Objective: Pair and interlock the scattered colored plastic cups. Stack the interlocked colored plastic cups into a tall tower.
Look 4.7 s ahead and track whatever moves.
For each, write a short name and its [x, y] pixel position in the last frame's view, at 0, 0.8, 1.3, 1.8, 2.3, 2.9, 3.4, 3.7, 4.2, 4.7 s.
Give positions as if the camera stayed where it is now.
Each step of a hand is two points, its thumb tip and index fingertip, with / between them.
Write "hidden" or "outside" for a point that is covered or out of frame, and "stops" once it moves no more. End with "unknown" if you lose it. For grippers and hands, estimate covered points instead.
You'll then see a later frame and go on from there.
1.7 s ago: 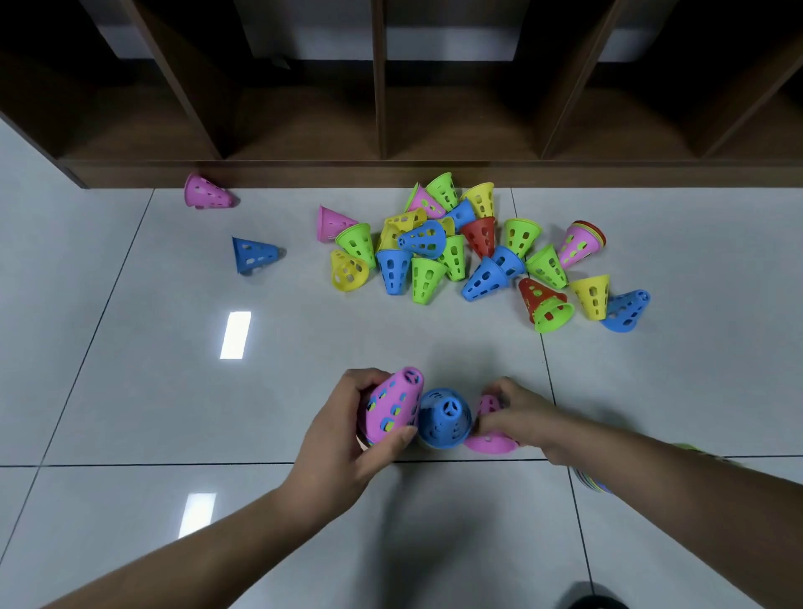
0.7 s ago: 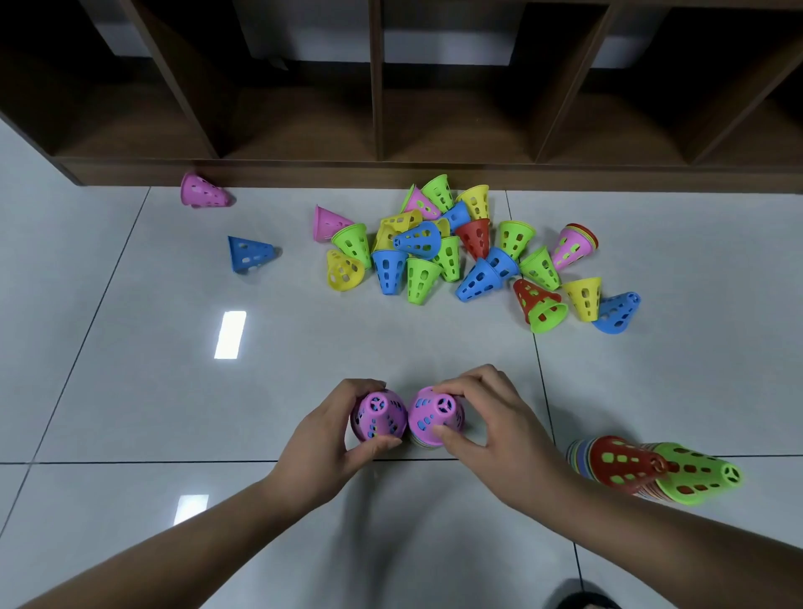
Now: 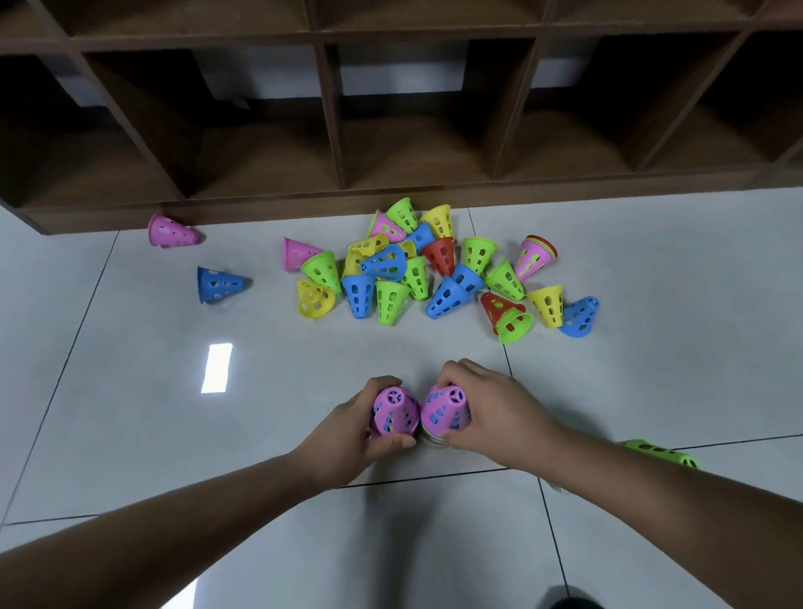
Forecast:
stack of cups with pink top: [394, 413] [463, 385] [521, 402] [526, 388] [564, 411] stops
stack of cups with blue cup: [442, 419] [519, 394] [579, 411] [581, 395] [617, 411] stops
pink plastic cup: [445, 409] [522, 385] [586, 402] [588, 384] [632, 399] stops
green plastic cup: [513, 325] [513, 325] [513, 325] [513, 325] [513, 325] [516, 347] [497, 365] [471, 366] [385, 315] [285, 324]
blue plastic cup: [580, 316] [580, 316] [580, 316] [580, 316] [580, 316] [579, 343] [583, 333] [577, 310] [500, 297] [332, 278]
left hand: [415, 438]/[401, 386] [504, 410]/[480, 366] [556, 427]/[535, 379] [566, 409]/[535, 368] [579, 401]/[554, 363] [524, 346]/[508, 332] [498, 383]/[483, 355] [477, 382]/[461, 349] [416, 362]/[387, 290] [315, 344]/[283, 232]
right hand: [442, 437]/[446, 398] [527, 417]/[521, 371] [587, 434]/[580, 385] [587, 414]/[594, 377] [638, 327]/[621, 342] [588, 342]/[581, 328] [596, 329]/[586, 317] [591, 311]/[585, 288] [518, 294]/[525, 263] [332, 261]/[341, 236]

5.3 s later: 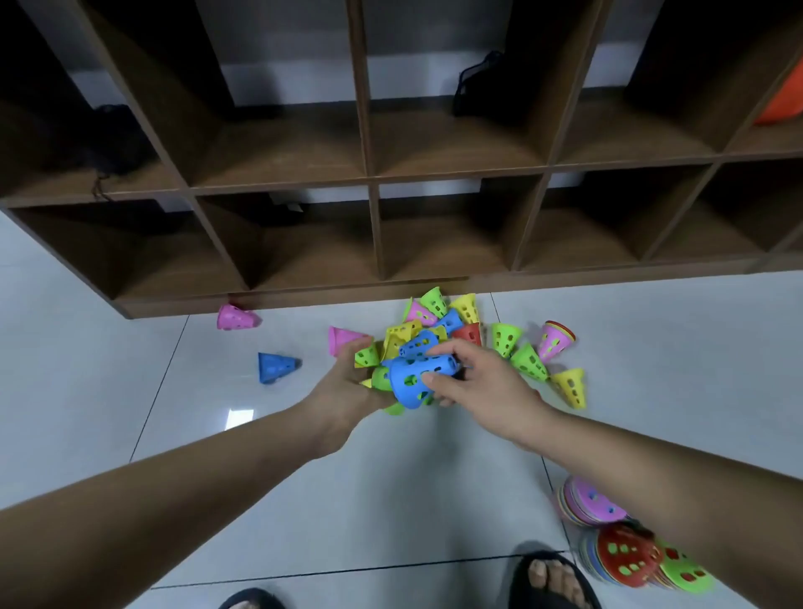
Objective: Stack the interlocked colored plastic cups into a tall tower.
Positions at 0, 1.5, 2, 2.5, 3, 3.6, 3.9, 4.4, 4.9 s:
blue plastic cup: [420, 378] [412, 409] [412, 409] [412, 409] hidden hidden hidden hidden hidden
red plastic cup: hidden [534, 413] [507, 400] [448, 369] [421, 415] [421, 418] [421, 418] hidden hidden
blue plastic cup: [276, 367] [284, 390] [365, 401] [414, 400] hidden hidden hidden hidden hidden
yellow plastic cup: [336, 376] [336, 376] [336, 376] [336, 376] [336, 376] [333, 402] [339, 406] [425, 416] hidden
blue plastic cup: [476, 381] [476, 381] [476, 381] [476, 381] [476, 381] [471, 389] [464, 392] [447, 351] [421, 421]
left hand: [400, 406]/[385, 346] [283, 398]/[272, 379] [367, 406]/[364, 380] [419, 414]/[413, 382] [376, 414]/[384, 389] [334, 398]/[318, 384] [342, 406]/[334, 381] [422, 403]/[418, 381] [382, 422]/[385, 404]
right hand: [423, 376]/[426, 357] [515, 404]/[540, 399] [491, 395]/[505, 392] [439, 367]/[449, 348] [425, 425]/[421, 401] [490, 376]/[482, 373] [484, 391]/[473, 379] [445, 354]/[451, 343] [433, 429]/[433, 412]

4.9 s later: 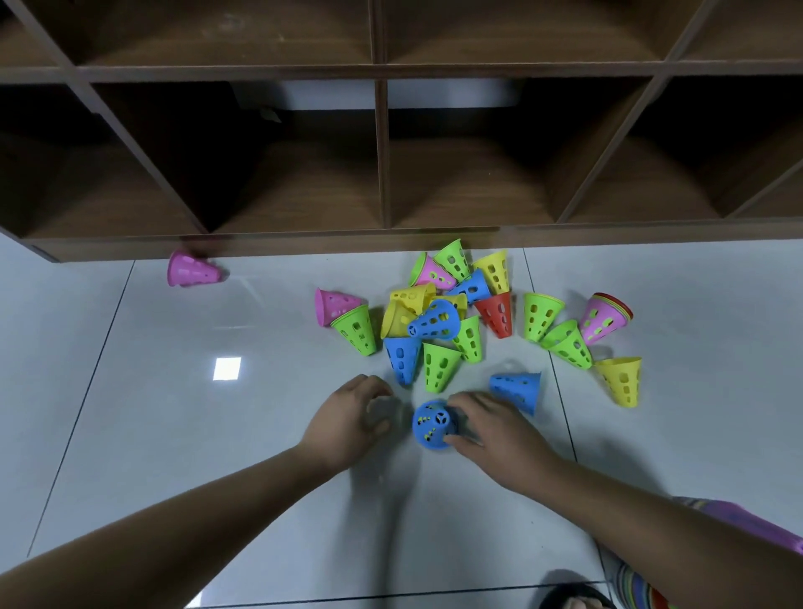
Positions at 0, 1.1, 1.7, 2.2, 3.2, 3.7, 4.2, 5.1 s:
blue plastic cup: [517, 390] [484, 382] [478, 380] [440, 379] hidden hidden hidden hidden
pink plastic cup: [192, 270] [208, 281] [226, 323] [337, 355] [420, 437] [420, 437] [420, 437] hidden
green plastic cup: [355, 329] [355, 329] [355, 329] [355, 329] [348, 320] [351, 352] [368, 370] hidden
green plastic cup: [439, 367] [439, 367] [439, 367] [439, 367] [439, 367] [456, 399] [458, 397] [422, 438]
left hand: [383, 423]/[388, 398] [214, 316]/[206, 278] [242, 333]/[221, 317] [343, 356]/[330, 345] [376, 375]/[380, 345] [330, 378]/[346, 339] [385, 385]/[369, 364] [388, 444]/[389, 387]
right hand: [450, 439]/[451, 415] [490, 410]/[493, 379] [481, 397]/[486, 384] [445, 402]/[449, 377] [463, 379]/[443, 355] [485, 398]/[474, 392] [454, 408]/[456, 378] [421, 444]/[421, 416]

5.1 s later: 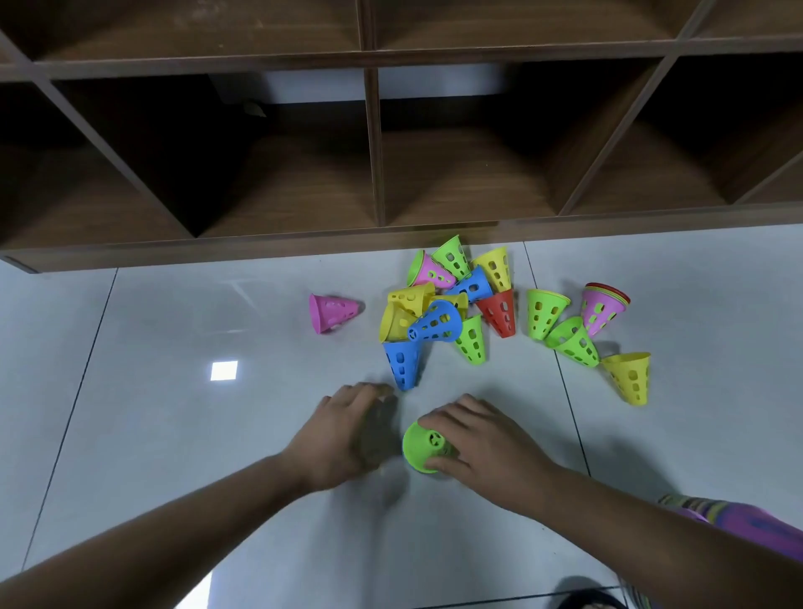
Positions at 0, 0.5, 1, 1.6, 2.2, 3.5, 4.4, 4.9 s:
pink plastic cup: [331, 313] [341, 306] [317, 350] [402, 390] [422, 450] hidden hidden hidden
green plastic cup: [469, 340] [469, 340] [477, 359] [477, 377] [474, 386] [423, 442] [423, 442] hidden
blue plastic cup: [403, 363] [403, 363] [403, 363] [403, 363] [403, 363] [405, 370] [341, 387] [383, 399]
blue plastic cup: [437, 321] [437, 321] [437, 321] [437, 321] [437, 321] [425, 332] [459, 385] [426, 447]
left hand: [392, 455]/[390, 394] [340, 347]/[341, 295] [314, 369]/[309, 342] [422, 407]/[408, 372] [435, 468]/[433, 428] [381, 394]/[404, 347] [346, 403]/[328, 380] [394, 408]/[391, 390]
right hand: [426, 455]/[425, 424] [486, 368]/[475, 331] [468, 377]/[483, 348] [476, 395]/[496, 345] [465, 407]/[478, 386] [463, 370]/[423, 326] [451, 395]/[464, 369] [418, 470]/[421, 424]

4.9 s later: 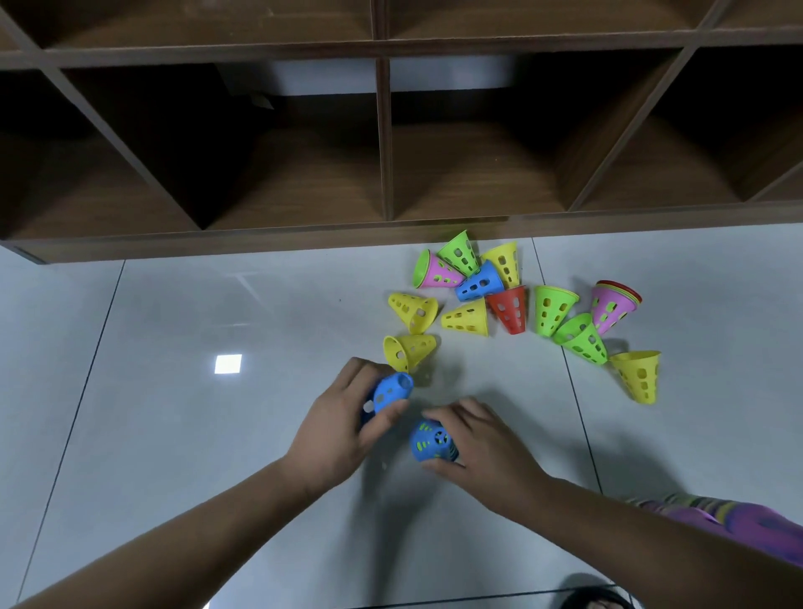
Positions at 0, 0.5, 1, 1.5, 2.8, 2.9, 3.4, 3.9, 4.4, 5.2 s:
blue plastic cup: [390, 393] [434, 445] [434, 444] [434, 444] hidden hidden hidden hidden hidden hidden
yellow plastic cup: [409, 350] [409, 350] [415, 353] [384, 388] hidden hidden hidden hidden hidden hidden
yellow plastic cup: [467, 318] [467, 318] [457, 318] [482, 378] [438, 449] [437, 447] [438, 448] [438, 448] [438, 448] hidden
yellow plastic cup: [414, 310] [414, 310] [414, 310] [414, 310] [414, 310] [414, 310] [334, 281] [322, 321] [435, 416] [463, 494]
green plastic cup: [580, 338] [580, 338] [580, 338] [580, 338] [580, 338] [580, 338] [580, 338] [562, 347] [493, 399] [497, 391]
left hand: [401, 402]/[398, 384] [443, 460]/[441, 422] [405, 381]/[415, 345] [373, 414]/[372, 372] [395, 439]/[396, 402] [374, 396]/[379, 369] [319, 329]/[325, 275] [303, 343]/[308, 314] [428, 399]/[415, 371] [453, 474]/[443, 425]
right hand: [424, 465]/[427, 419] [484, 435]/[467, 382] [485, 361]/[465, 314] [490, 399]/[488, 372] [438, 468]/[435, 427] [442, 471]/[436, 428] [512, 374]/[504, 338] [567, 372]/[577, 329] [499, 404]/[508, 374] [481, 404]/[501, 385]

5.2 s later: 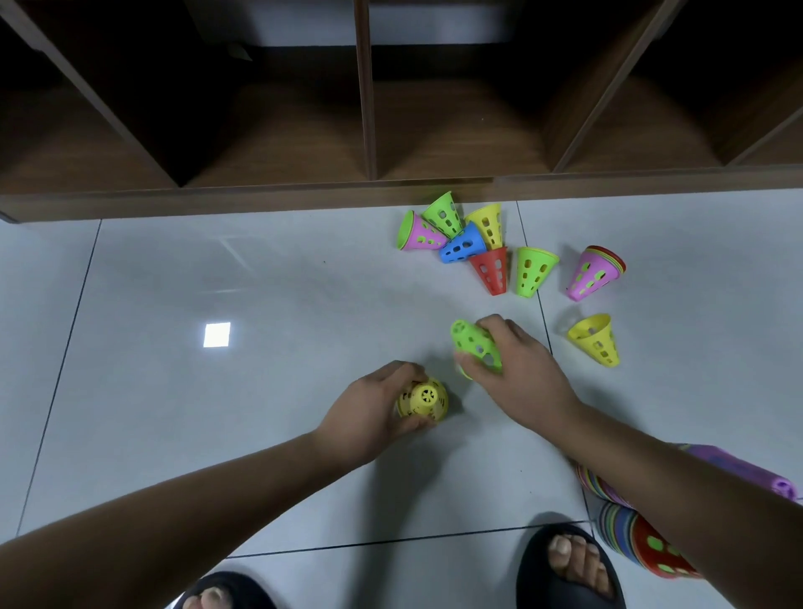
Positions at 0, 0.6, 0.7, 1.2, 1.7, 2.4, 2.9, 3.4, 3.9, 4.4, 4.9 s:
green plastic cup: [476, 345] [432, 389] [433, 389] [432, 389] [432, 389] [432, 389] [432, 389] hidden hidden hidden hidden
pink plastic cup: [424, 234] [424, 234] [424, 234] [429, 232] [416, 256] [396, 292] [392, 312] [441, 385] [421, 392] hidden hidden
green plastic cup: [405, 230] [405, 230] [405, 230] [412, 218] [405, 260] [394, 325] [392, 325] [389, 326] [389, 326] [387, 324] [384, 338]
yellow plastic cup: [595, 339] [595, 339] [595, 339] [612, 335] [624, 333] [521, 343] [502, 376] [497, 339] [438, 369] [432, 384] [432, 384]
left hand: [432, 421]/[424, 379] [383, 400]/[402, 359] [382, 373]/[404, 337] [399, 276]/[420, 234] [399, 275]/[414, 241] [411, 308]/[396, 293] [409, 319]/[393, 296] [462, 403]/[456, 363] [438, 409]/[431, 361] [381, 348]/[384, 311] [383, 356]/[388, 326]
right hand: [459, 357]/[479, 339] [434, 406]/[439, 371] [446, 413]/[444, 368] [569, 336]/[574, 306] [612, 357]/[626, 317] [529, 347]/[525, 329] [547, 369]/[484, 344] [487, 350]/[491, 328] [441, 378]/[444, 347] [504, 347]/[485, 319] [562, 322]/[537, 272]

